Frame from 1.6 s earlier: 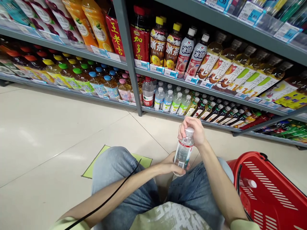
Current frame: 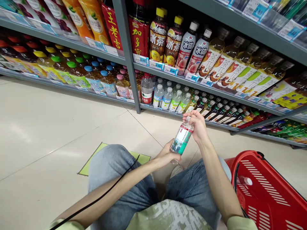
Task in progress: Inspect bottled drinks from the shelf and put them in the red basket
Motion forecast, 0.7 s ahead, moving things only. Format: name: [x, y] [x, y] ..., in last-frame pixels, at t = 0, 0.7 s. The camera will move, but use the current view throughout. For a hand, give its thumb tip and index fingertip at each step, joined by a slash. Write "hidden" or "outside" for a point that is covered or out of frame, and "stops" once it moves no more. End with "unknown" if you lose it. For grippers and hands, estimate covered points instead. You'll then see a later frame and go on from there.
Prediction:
left hand: [181, 160]/[181, 148] [177, 150]/[175, 137]

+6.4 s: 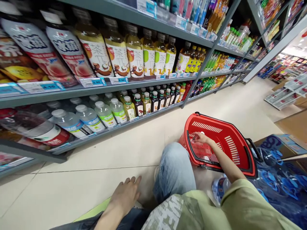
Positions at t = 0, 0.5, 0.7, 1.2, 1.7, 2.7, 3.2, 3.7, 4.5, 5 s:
clear soda water bottle with green label: hidden hidden hidden [194, 112] [105, 164] [112, 160] [114, 160] stops
left hand: [137, 190]/[141, 177] [135, 196]/[139, 179] unknown

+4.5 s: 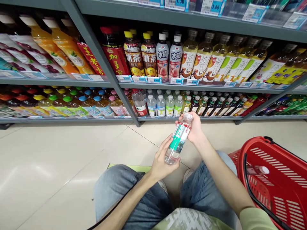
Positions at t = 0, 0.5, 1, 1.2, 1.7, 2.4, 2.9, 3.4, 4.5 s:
left hand: [178, 157]/[173, 138] [176, 159]/[173, 139] [176, 158]/[171, 137] [178, 161]/[171, 138] [183, 167]/[175, 140] [172, 165]/[177, 140] [176, 162]/[175, 140] [180, 162]/[174, 139] [187, 167]/[180, 153]
right hand: [187, 113]/[184, 114] [186, 114]/[184, 115] [184, 112]/[182, 114] [185, 111]/[183, 113] [186, 112]/[183, 114] [179, 112]/[178, 113] [180, 115]/[177, 114] [181, 114]/[177, 113] [171, 121]/[172, 116]

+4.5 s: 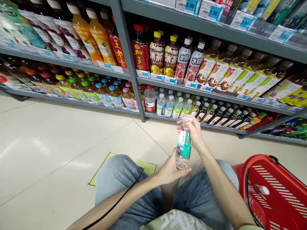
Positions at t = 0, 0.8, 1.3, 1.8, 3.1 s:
left hand: [191, 170]/[185, 155] [183, 188]/[188, 167] [191, 172]/[184, 157] [188, 169]/[181, 155] [192, 182]/[188, 159]
right hand: [183, 122]/[184, 117] [196, 122]/[190, 116] [182, 123]/[182, 118] [183, 124]/[183, 118] [184, 126]/[181, 120]

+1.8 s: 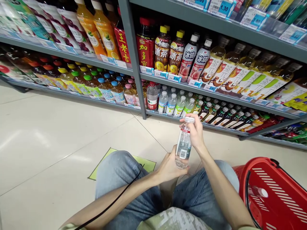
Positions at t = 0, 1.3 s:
left hand: [189, 168]/[183, 154] [193, 181]/[190, 157]

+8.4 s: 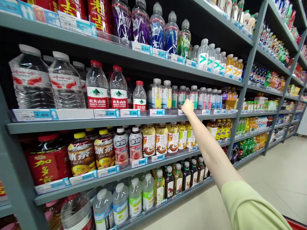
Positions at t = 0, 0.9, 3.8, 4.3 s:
right hand: [180, 105]/[185, 103] [183, 108]/[181, 103] outside outside

